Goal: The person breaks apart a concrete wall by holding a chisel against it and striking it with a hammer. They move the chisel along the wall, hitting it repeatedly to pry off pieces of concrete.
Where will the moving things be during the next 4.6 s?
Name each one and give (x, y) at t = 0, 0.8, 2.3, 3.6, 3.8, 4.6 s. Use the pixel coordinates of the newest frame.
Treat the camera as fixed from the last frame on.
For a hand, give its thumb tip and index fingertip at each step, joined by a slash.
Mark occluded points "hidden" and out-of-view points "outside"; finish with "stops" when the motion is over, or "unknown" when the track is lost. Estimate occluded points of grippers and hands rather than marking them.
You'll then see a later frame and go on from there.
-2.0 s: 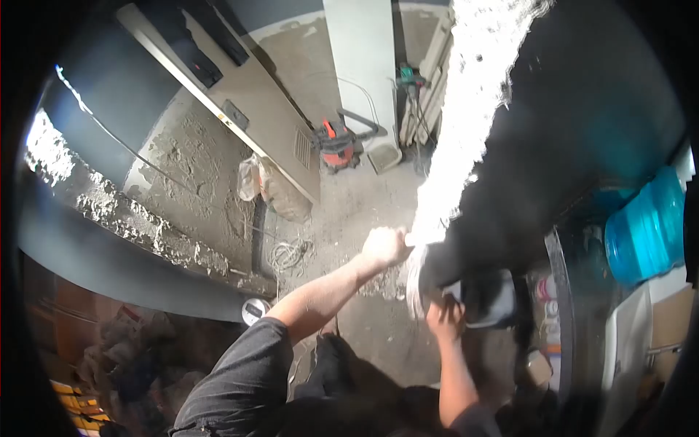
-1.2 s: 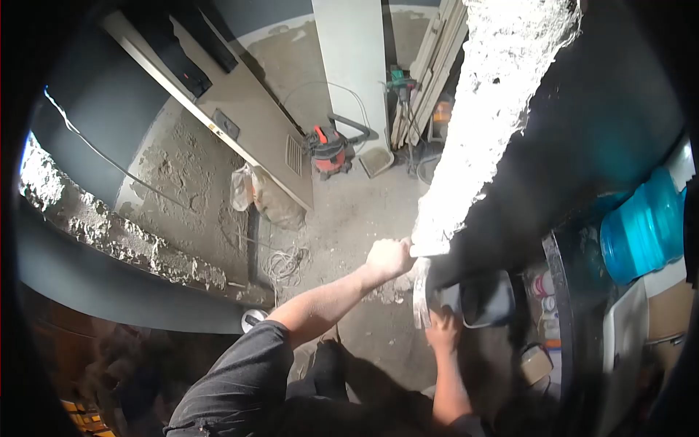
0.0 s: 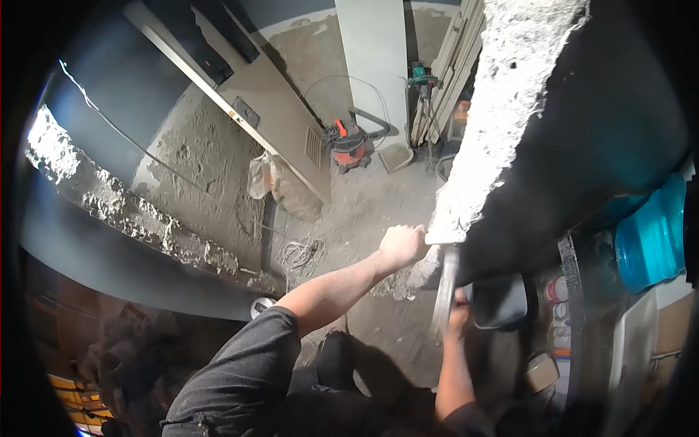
claw hammer with wooden handle: (447, 293) (452, 281) (442, 276) (484, 327) (481, 330) (464, 292)
metal chisel: (440, 237) (440, 234) (437, 230) (452, 252) (454, 248) (453, 245)
left hand: (428, 242)/(417, 241) (426, 241)/(415, 240) (422, 231)/(412, 229) (440, 264)/(435, 257) (441, 262)/(433, 255) (441, 256)/(429, 253)
right hand: (444, 302)/(450, 307) (440, 293)/(446, 292) (435, 284)/(438, 289) (457, 343)/(458, 346) (459, 343)/(461, 343) (447, 304)/(449, 313)

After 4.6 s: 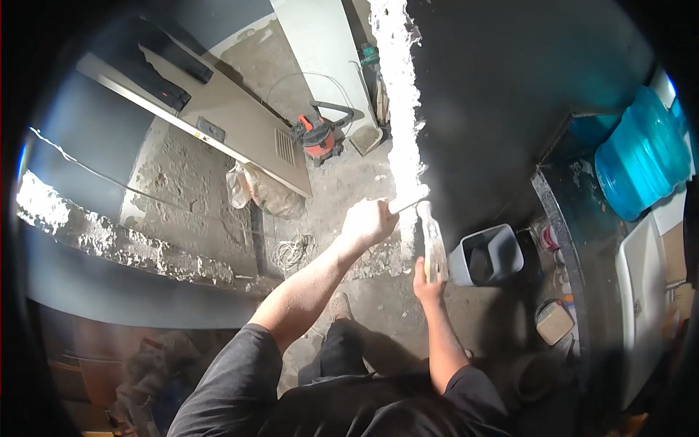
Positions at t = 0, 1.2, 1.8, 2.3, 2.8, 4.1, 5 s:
claw hammer with wooden handle: (433, 247) (413, 254) (448, 246) (464, 260) (458, 254) (405, 241) (413, 228)
metal chisel: (405, 201) (392, 193) (389, 197) (394, 199) (398, 203) (396, 193) (395, 193)
left hand: (395, 214)/(384, 214) (383, 203)/(376, 203) (392, 208)/(382, 210) (400, 212)/(390, 214) (399, 222)/(391, 222) (399, 204)/(398, 203) (396, 206)/(395, 192)
right hand: (417, 261)/(422, 270) (403, 267)/(409, 273) (415, 269)/(422, 272) (421, 265)/(428, 271) (428, 270)/(436, 267) (395, 254)/(399, 258) (399, 253)/(408, 259)

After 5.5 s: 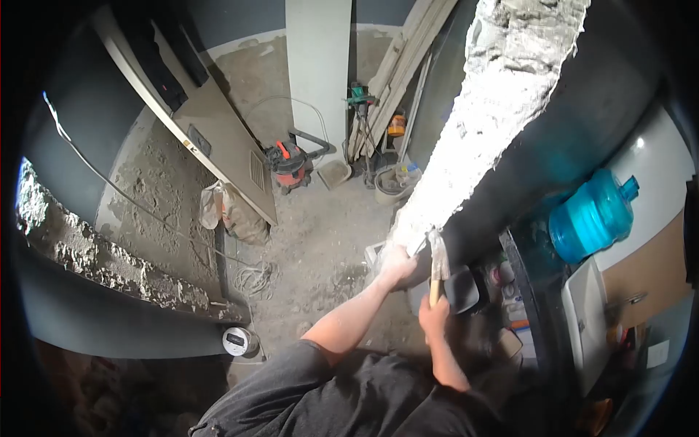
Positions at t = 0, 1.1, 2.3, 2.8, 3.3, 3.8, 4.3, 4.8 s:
claw hammer with wooden handle: (437, 275) (436, 273) (427, 278) (450, 336) (444, 320) (448, 316) (419, 315) (413, 296)
metal chisel: (415, 244) (414, 244) (404, 247) (347, 306) (393, 279) (404, 244) (408, 234) (410, 233)
left hand: (417, 257)/(409, 254) (415, 254)/(405, 254) (402, 256)/(394, 258) (349, 317)/(341, 312) (394, 291)/(388, 287) (401, 250)/(393, 250) (401, 238)/(393, 238) (402, 240)/(394, 241)
right hand: (426, 293)/(430, 301) (426, 290)/(431, 299) (416, 296)/(420, 299) (434, 338)/(440, 334) (438, 337)/(440, 338) (436, 325)/(439, 324) (413, 301)/(414, 304) (409, 286)/(412, 287)

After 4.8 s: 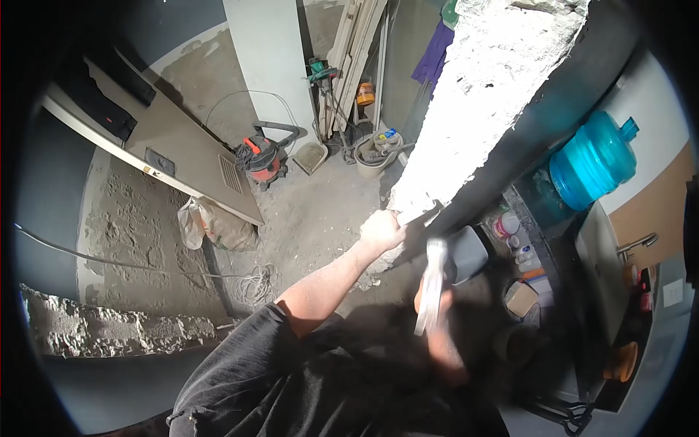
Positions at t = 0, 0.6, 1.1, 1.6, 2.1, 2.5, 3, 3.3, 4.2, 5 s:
claw hammer with wooden handle: (433, 286) (461, 263) (427, 248) (487, 272) (473, 272) (441, 254) (470, 299) (455, 292) (443, 296) (429, 239)
right hand: (425, 277)/(429, 276) (441, 275)/(444, 277) (421, 274)/(428, 276) (451, 269)/(450, 279) (451, 279)/(452, 287) (432, 275)/(438, 279) (446, 304)/(456, 302) (445, 300)/(447, 303) (432, 311)/(433, 315) (414, 267)/(418, 266)

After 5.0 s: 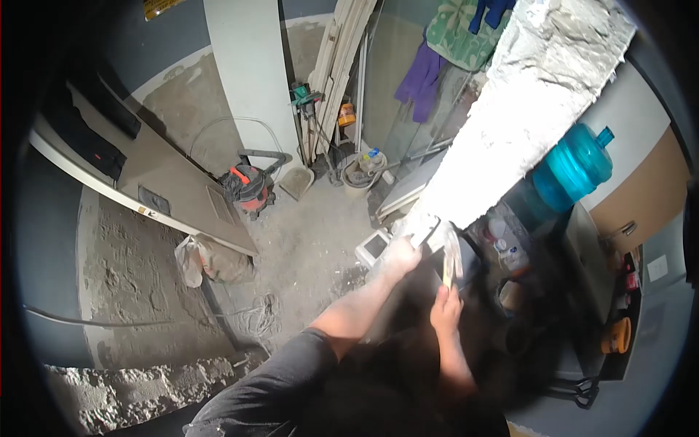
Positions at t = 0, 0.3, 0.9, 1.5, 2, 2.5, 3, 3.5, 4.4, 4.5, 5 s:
claw hammer with wooden handle: (450, 264) (473, 324) (488, 330) (439, 274) (472, 282) (484, 324) (456, 269) (459, 282) (457, 301) (459, 331) (448, 272)
metal chisel: (422, 234) (425, 241) (430, 239) (433, 237) (432, 235) (434, 244) (434, 241) (439, 236) (435, 231) stops
right hand: (442, 290)/(443, 288) (444, 319)/(440, 318) (459, 328)/(457, 315) (434, 302)/(438, 295) (462, 302)/(448, 301) (465, 313)/(463, 306) (458, 299)/(455, 294) (449, 311)/(454, 305) (443, 311)/(450, 304) (445, 319)/(451, 311) (441, 298)/(451, 285)

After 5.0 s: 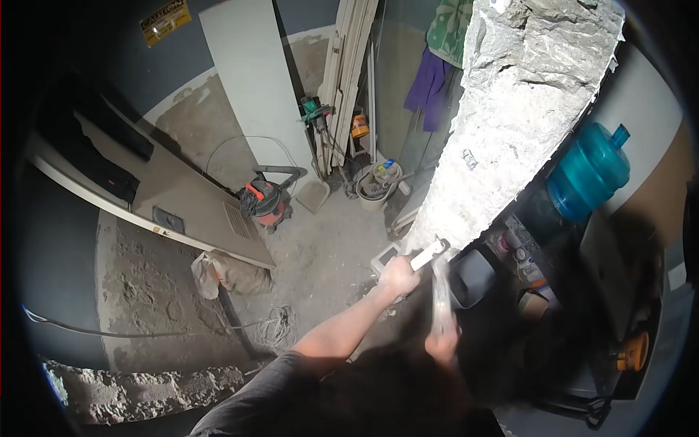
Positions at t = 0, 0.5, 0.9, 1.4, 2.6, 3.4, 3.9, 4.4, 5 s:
claw hammer with wooden handle: (441, 297) (458, 288) (440, 288) (450, 316) (455, 295) (445, 284) (460, 322) (445, 276) (447, 344)
metal chisel: (426, 256) (425, 253) (422, 253) (429, 256) (426, 266) (424, 258) (419, 252) (419, 249) (363, 336)
left hand: (420, 268)/(412, 267) (417, 268)/(411, 268) (418, 266)/(410, 268) (427, 268)/(420, 267) (426, 282)/(419, 279) (427, 269)/(419, 267) (422, 266)/(414, 264) (425, 261)/(417, 270) (364, 349)/(356, 346)
right hand: (432, 324)/(445, 311) (443, 317)/(446, 313) (434, 317)/(445, 307) (453, 332)/(454, 334) (448, 322)/(442, 326) (442, 313)/(443, 315) (442, 341)/(441, 339) (442, 306)/(443, 308) (442, 365)/(454, 368)

